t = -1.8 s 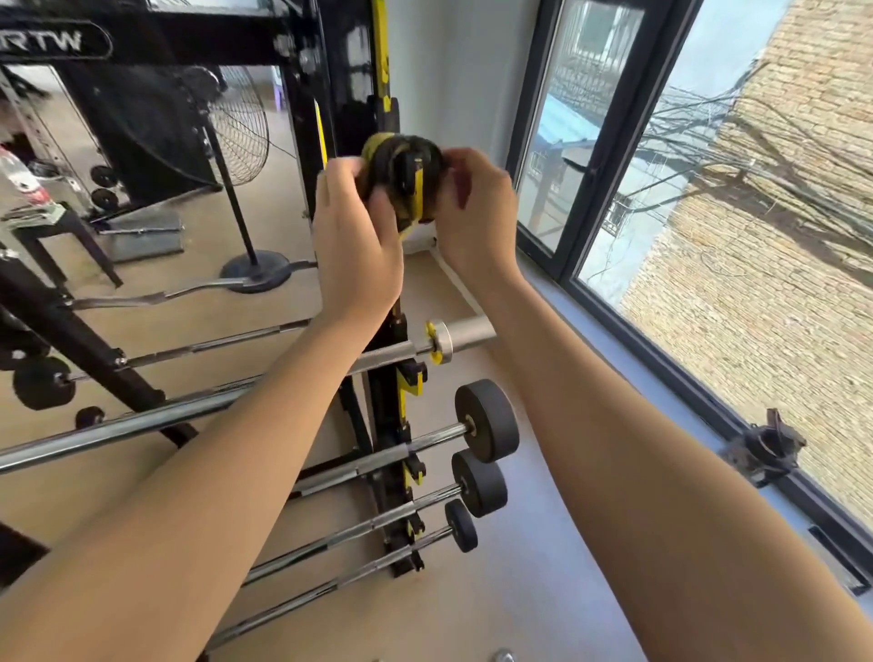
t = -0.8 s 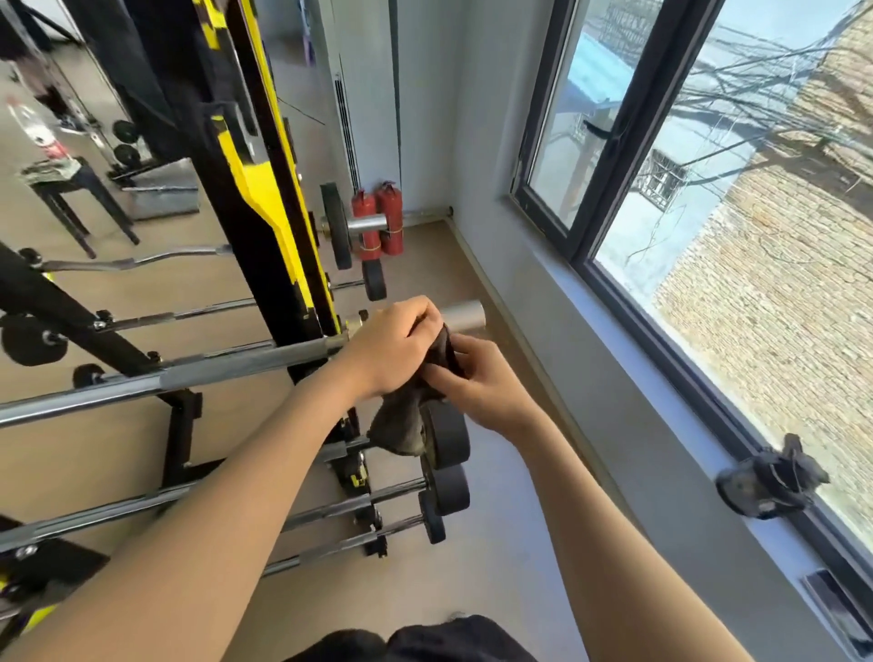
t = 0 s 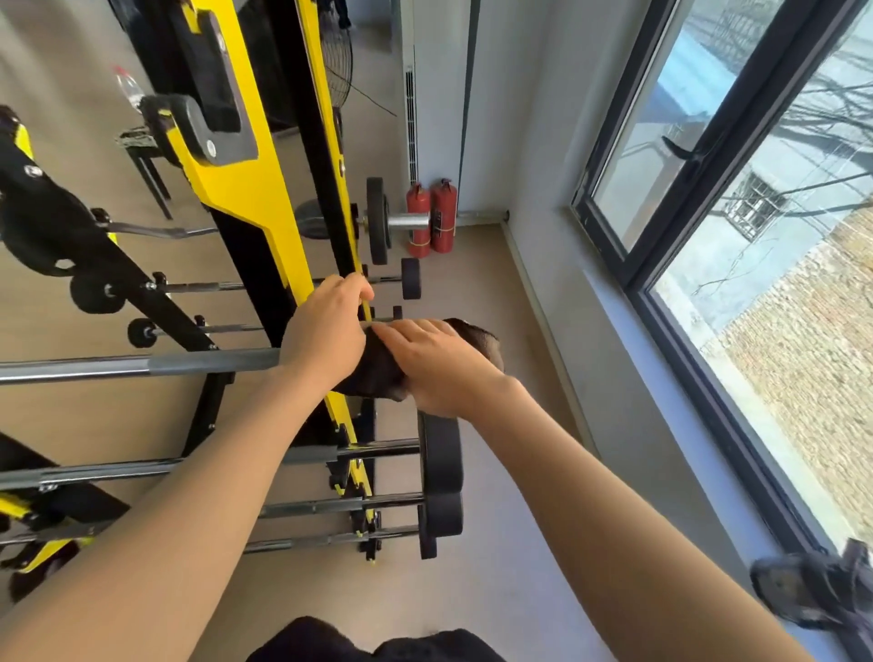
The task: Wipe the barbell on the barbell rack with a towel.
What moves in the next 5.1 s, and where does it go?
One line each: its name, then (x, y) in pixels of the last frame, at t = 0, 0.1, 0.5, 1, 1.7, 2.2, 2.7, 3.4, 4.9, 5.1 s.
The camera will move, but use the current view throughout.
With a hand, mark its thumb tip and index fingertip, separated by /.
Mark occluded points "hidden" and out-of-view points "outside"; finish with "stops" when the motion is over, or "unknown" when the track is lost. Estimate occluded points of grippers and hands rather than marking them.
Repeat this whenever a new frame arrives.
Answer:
dark grey and yellow towel: (389, 362) (381, 361) (426, 363) (422, 345) (404, 350) (415, 352) (400, 372) (415, 352) (199, 377) (209, 361)
left hand: (349, 311)/(362, 287) (342, 316)/(358, 286) (343, 318)/(366, 294) (345, 334)/(357, 314) (350, 349)/(363, 327) (351, 385)/(364, 340) (345, 395)/(353, 343) (354, 387)/(361, 328) (109, 302)/(152, 314) (95, 312)/(140, 321)
right hand: (401, 381)/(374, 327) (396, 370)/(374, 324) (361, 344)/(370, 326) (376, 324)/(395, 351) (360, 352)/(374, 341) (384, 332)/(399, 336) (376, 377)/(390, 344) (394, 364)/(396, 330) (90, 410)/(139, 358) (149, 380)/(196, 351)

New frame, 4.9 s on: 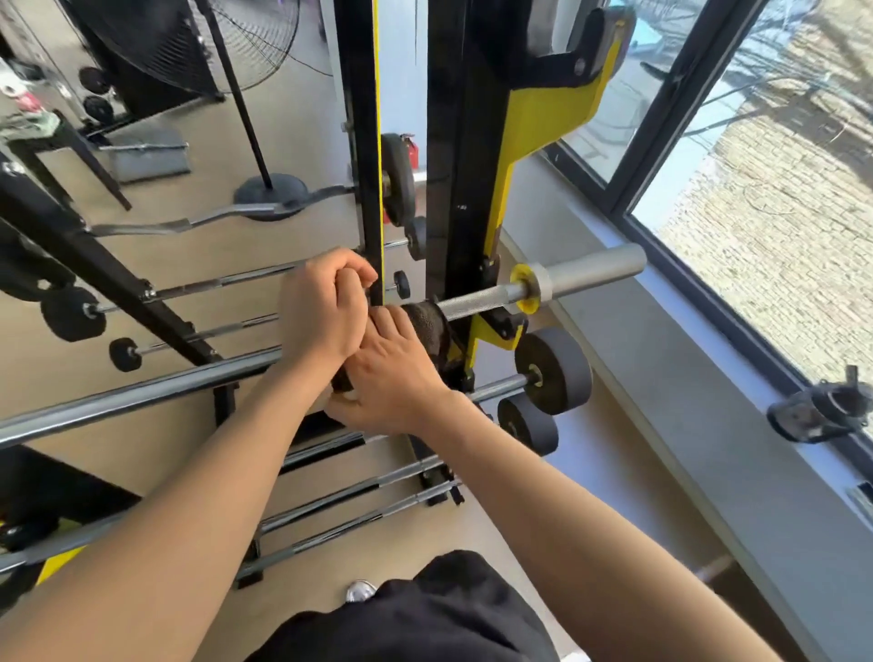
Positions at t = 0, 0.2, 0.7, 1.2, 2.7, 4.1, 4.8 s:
dark grey and yellow towel: (416, 334) (420, 318) (388, 331) (415, 320) (308, 354) outside outside
left hand: (342, 270)/(373, 278) (316, 287)/(346, 291) (292, 298)/(317, 298) (278, 321)/(300, 318) (172, 331)/(202, 334) outside outside
right hand: (329, 388)/(339, 332) (377, 346)/(390, 314) (345, 359)/(347, 330) (370, 351)/(363, 317) (281, 374)/(307, 350) outside outside

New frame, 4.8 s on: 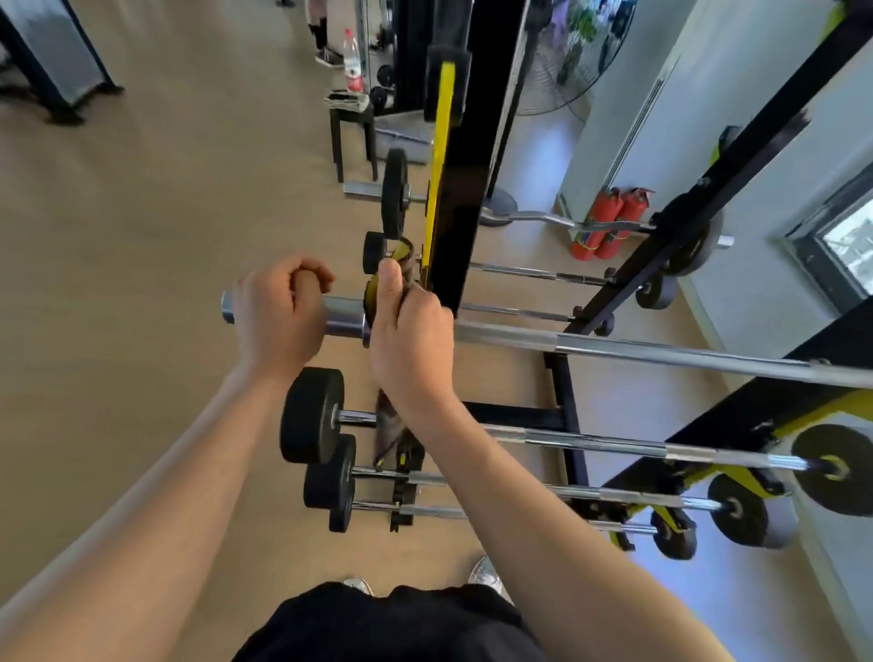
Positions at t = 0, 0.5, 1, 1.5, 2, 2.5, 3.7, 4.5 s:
dark grey and yellow towel: (390, 307) (344, 321) (300, 304) (308, 323) (247, 317) (300, 310) (355, 314) (459, 314)
left hand: (302, 267)/(331, 282) (325, 286)/(343, 294) (250, 272)/(275, 287) (245, 273)/(244, 286) (175, 282)/(214, 280) (219, 276)/(238, 292) (298, 266)/(300, 322) (433, 276)/(446, 280)
right hand: (385, 270)/(371, 320) (333, 247)/(312, 249) (321, 272)/(329, 284) (326, 234)/(351, 244) (268, 320)/(265, 287) (333, 332)/(327, 293) (373, 360)/(388, 297) (482, 290)/(448, 292)

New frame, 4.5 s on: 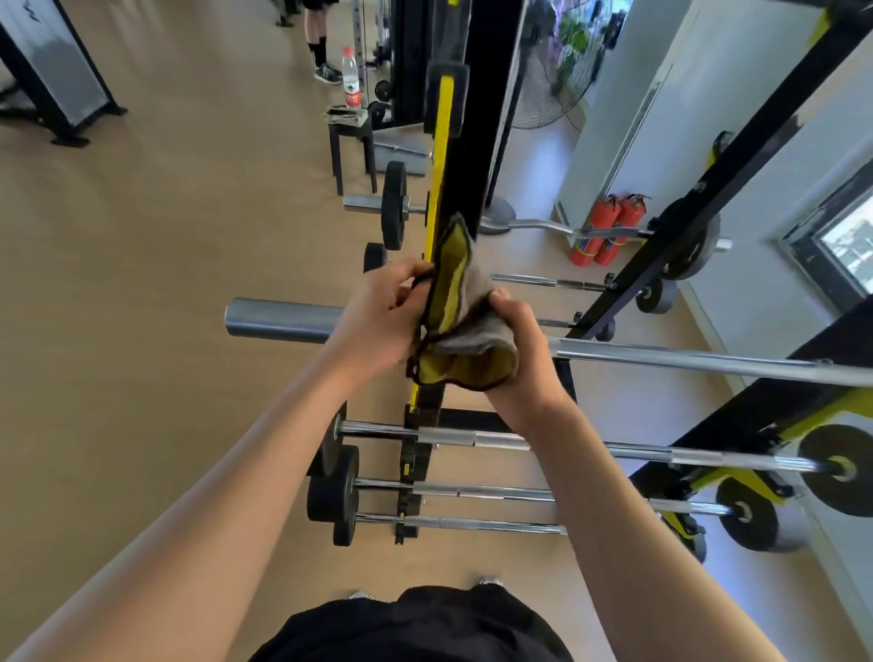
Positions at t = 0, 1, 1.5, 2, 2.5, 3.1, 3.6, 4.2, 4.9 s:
dark grey and yellow towel: (461, 321) (501, 336) (501, 367) (494, 370) (499, 369) (483, 378) (537, 372) (507, 376) (514, 343)
left hand: (434, 284)/(447, 288) (471, 274)/(454, 275) (427, 291)/(422, 298) (424, 294)/(422, 298) stops
right hand: (483, 297)/(450, 300) (534, 300)/(540, 287) (451, 315)/(483, 353) (452, 333)/(487, 348) (466, 339)/(504, 354) (444, 336)/(459, 335) (499, 363)/(512, 354) (472, 357)/(487, 343) (524, 331)/(541, 348)

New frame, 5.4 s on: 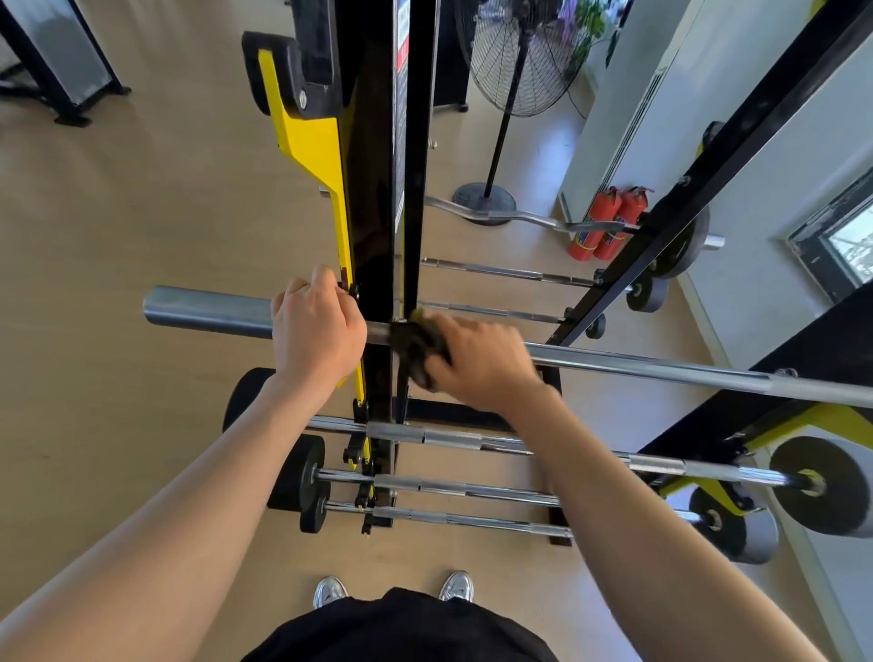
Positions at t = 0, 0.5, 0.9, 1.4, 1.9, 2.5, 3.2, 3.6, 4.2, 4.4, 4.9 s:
dark grey and yellow towel: (420, 349) (384, 337) (360, 332) (374, 347) (372, 350) (375, 347) (455, 352) (572, 364) (773, 389) (750, 393) (799, 417)
left hand: (334, 291)/(341, 302) (317, 283)/(327, 296) (313, 264)/(319, 291) (303, 287)/(308, 323) (301, 357)/(314, 292) (313, 360)/(310, 294) (388, 335)/(401, 325) (527, 367)/(539, 335) (713, 395)/(717, 364) (747, 402)/(750, 367) (730, 386)/(723, 373)
right hand: (428, 354)/(434, 334) (395, 359)/(394, 321) (345, 327)/(380, 331) (348, 331)/(372, 336) (347, 325)/(373, 339) (387, 360)/(361, 326) (460, 374)/(455, 324) (583, 386)/(584, 347) (767, 401)/(782, 375) (745, 410)/(755, 374) (754, 404)/(776, 403)

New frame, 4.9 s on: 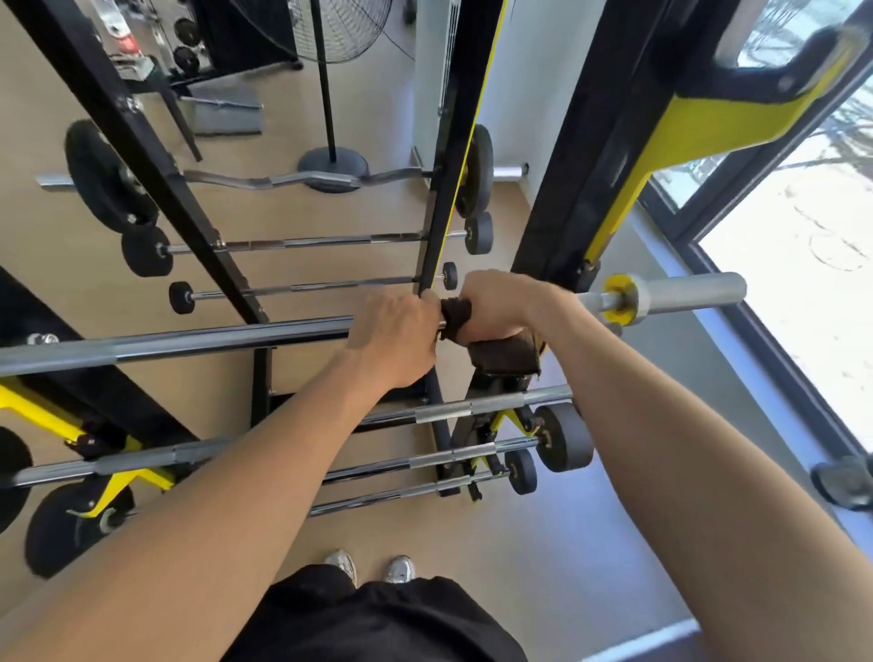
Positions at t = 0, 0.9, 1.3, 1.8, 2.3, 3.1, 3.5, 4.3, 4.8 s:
dark grey and yellow towel: (498, 341) (476, 308) (511, 332) (501, 338) (474, 330) (521, 333) (547, 330) (538, 363) (543, 353)
left hand: (430, 326)/(424, 313) (439, 326)/(427, 324) (437, 316)/(430, 327) (444, 333)/(444, 309) (436, 313)/(443, 291) (508, 293)/(505, 313) (529, 269)/(522, 324) (495, 346)/(495, 293) (480, 339)/(492, 309)
right hand: (459, 338)/(477, 332) (497, 322)/(493, 304) (474, 340)/(489, 326) (459, 325)/(485, 317) (462, 323)/(473, 301) (524, 350)/(514, 293) (566, 348)/(552, 310) (545, 368)/(550, 375) (564, 336)/(553, 315)

